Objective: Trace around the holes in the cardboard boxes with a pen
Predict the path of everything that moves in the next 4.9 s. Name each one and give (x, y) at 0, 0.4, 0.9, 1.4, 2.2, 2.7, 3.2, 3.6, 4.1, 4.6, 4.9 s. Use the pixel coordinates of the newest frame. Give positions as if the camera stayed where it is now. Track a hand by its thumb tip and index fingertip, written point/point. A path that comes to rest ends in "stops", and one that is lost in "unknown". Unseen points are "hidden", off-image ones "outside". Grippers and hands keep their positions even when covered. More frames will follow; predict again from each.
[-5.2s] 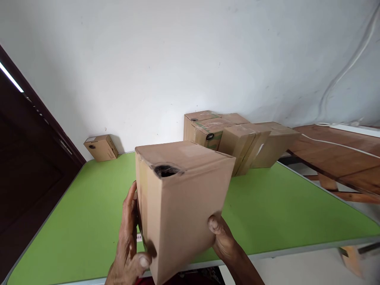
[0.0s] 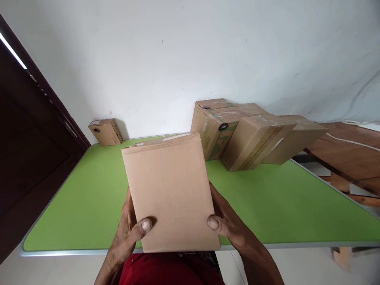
plain cardboard box with a corner hole: (170, 194) (173, 194) (171, 194) (172, 195) (161, 190) (159, 186) (149, 200) (146, 200) (148, 196) (149, 192) (151, 192)
left hand: (149, 214)/(140, 187) (148, 206)/(146, 183) (147, 201)/(146, 185) (147, 200)/(142, 189) (159, 221)/(145, 203) (161, 228)/(152, 211) (121, 209)/(131, 200) (121, 209)/(129, 196) (128, 205)/(133, 192) (133, 207)/(131, 194) (135, 205)/(132, 194)
right hand: (206, 216)/(188, 175) (205, 208)/(189, 175) (200, 209)/(187, 181) (200, 205)/(186, 183) (201, 213)/(184, 176) (197, 215)/(186, 169) (181, 208)/(169, 194) (178, 208)/(169, 198) (181, 197)/(173, 189) (185, 196)/(176, 186) (185, 195)/(177, 188)

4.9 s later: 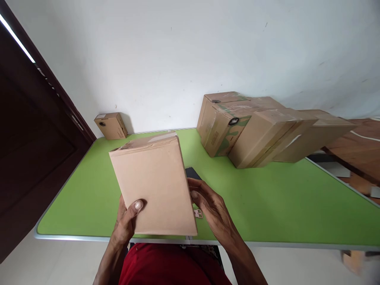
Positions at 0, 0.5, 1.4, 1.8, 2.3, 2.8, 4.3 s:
plain cardboard box with a corner hole: (156, 185) (157, 187) (161, 191) (154, 186) (163, 178) (163, 204) (144, 176)
left hand: (140, 198)/(137, 186) (142, 197)/(140, 187) (148, 199)/(145, 185) (144, 199)/(141, 187) (147, 210)/(128, 174) (146, 235)/(147, 198) (112, 182)/(134, 174)
right hand: (191, 189)/(182, 183) (191, 190)/(182, 184) (191, 190)/(182, 189) (180, 207)/(180, 179) (185, 192)/(180, 179) (197, 191)/(178, 184) (177, 189)/(178, 171)

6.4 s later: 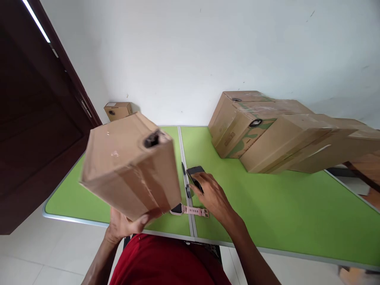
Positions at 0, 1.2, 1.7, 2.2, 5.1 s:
plain cardboard box with a corner hole: (134, 168) (138, 172) (139, 173) (140, 175) (135, 173)
black and grey pen: (186, 181) hidden hidden hidden (208, 142)
right hand: (193, 182)/(188, 178) (177, 173)/(177, 167) (178, 174)/(178, 167) (179, 172)/(179, 165) (192, 144)/(191, 150)

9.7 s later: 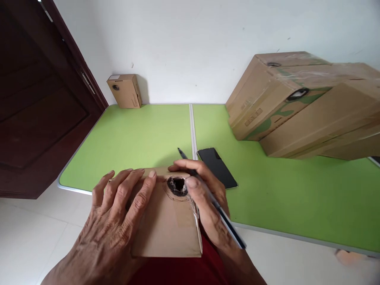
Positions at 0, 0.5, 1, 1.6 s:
black and grey pen: (215, 203) (221, 211) (228, 222) (213, 219)
left hand: (152, 233)/(155, 176) (145, 224)/(154, 174) (150, 229)/(149, 176) (153, 230)/(150, 179)

